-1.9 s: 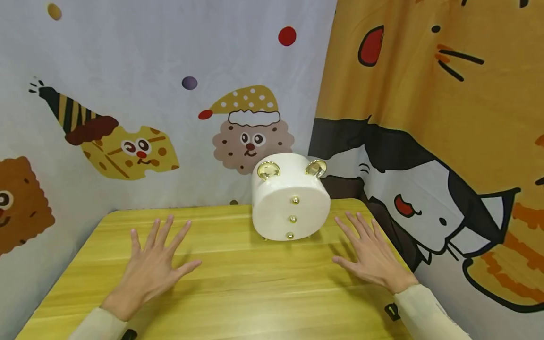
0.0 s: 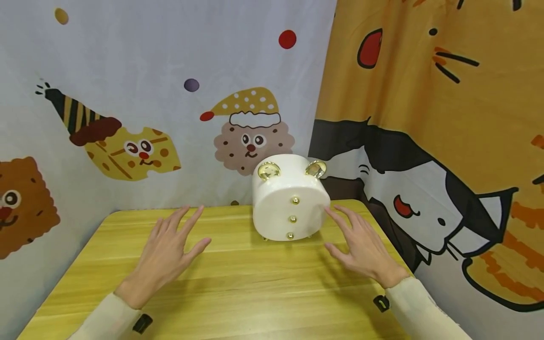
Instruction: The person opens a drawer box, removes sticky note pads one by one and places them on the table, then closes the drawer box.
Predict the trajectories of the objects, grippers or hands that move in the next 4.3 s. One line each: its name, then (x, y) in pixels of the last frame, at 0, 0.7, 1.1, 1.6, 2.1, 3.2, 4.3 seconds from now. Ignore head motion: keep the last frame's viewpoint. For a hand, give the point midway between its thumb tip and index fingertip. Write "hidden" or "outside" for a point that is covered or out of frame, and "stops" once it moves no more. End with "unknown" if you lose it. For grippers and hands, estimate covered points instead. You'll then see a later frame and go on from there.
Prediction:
left hand: (206, 224) (214, 222) (220, 218) (229, 215) (240, 213) (260, 204) (279, 195)
right hand: (328, 228) (325, 225) (323, 223) (321, 222) (320, 219) (311, 216) (305, 214)

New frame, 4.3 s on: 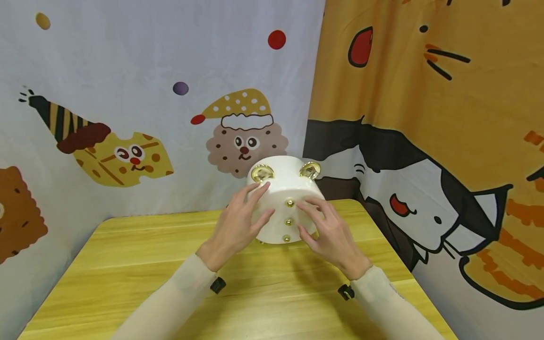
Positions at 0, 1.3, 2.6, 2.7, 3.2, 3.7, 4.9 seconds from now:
right hand: (300, 216) (287, 207) (289, 206) (289, 206) (290, 208) (290, 210) (292, 215)

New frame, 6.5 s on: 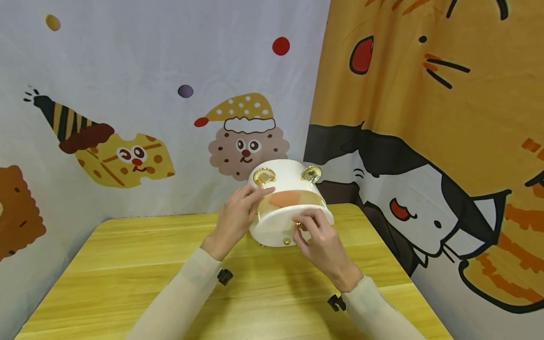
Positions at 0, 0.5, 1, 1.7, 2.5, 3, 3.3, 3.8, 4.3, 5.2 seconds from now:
white drawer with gold knob: (292, 209) (292, 211) (294, 212) (294, 216) (295, 220) stops
pink sticky note pad: (285, 198) (285, 200) (286, 202) (287, 206) (289, 210) stops
right hand: (296, 226) (297, 230) (298, 234) (300, 238) (304, 245) (304, 248) (304, 249) (306, 248) (310, 244) (315, 227)

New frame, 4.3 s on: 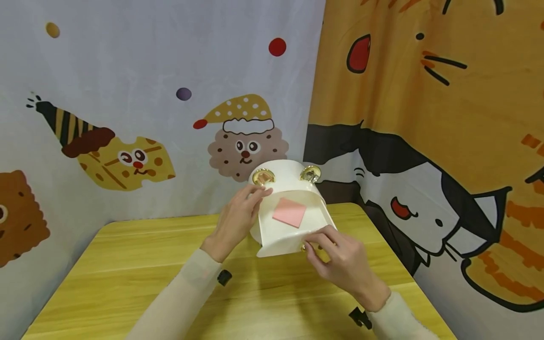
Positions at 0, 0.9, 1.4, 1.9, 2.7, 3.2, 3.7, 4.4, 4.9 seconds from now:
right hand: (309, 244) (313, 227) (314, 214) (308, 204) (298, 211) (296, 218) (292, 220) stops

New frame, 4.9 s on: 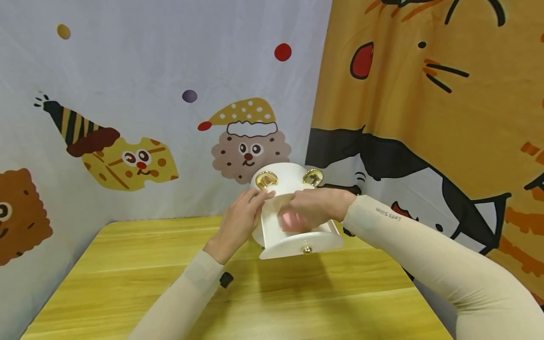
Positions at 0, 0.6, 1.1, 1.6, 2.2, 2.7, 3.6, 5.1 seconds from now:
pink sticky note pad: (293, 220) (294, 221) (295, 221) (295, 219) (293, 216) (293, 213) (300, 203) (322, 183)
right hand: (293, 225) (290, 227) (294, 225) (293, 223) (292, 221) (291, 217) (299, 208) (319, 184)

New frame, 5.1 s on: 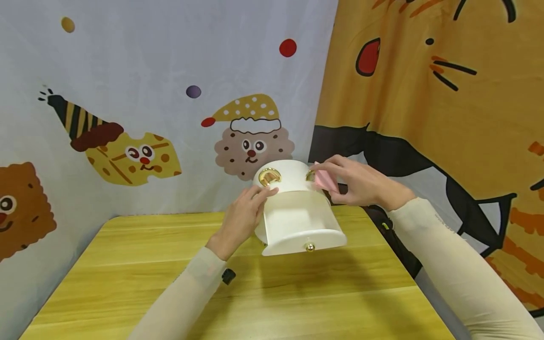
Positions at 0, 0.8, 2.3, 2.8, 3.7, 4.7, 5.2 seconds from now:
pink sticky note pad: (326, 181) (336, 174) (348, 187) (350, 195) (351, 210) (346, 218) (346, 218)
right hand: (323, 182) (334, 175) (347, 187) (348, 197) (352, 213) (349, 220) (349, 222)

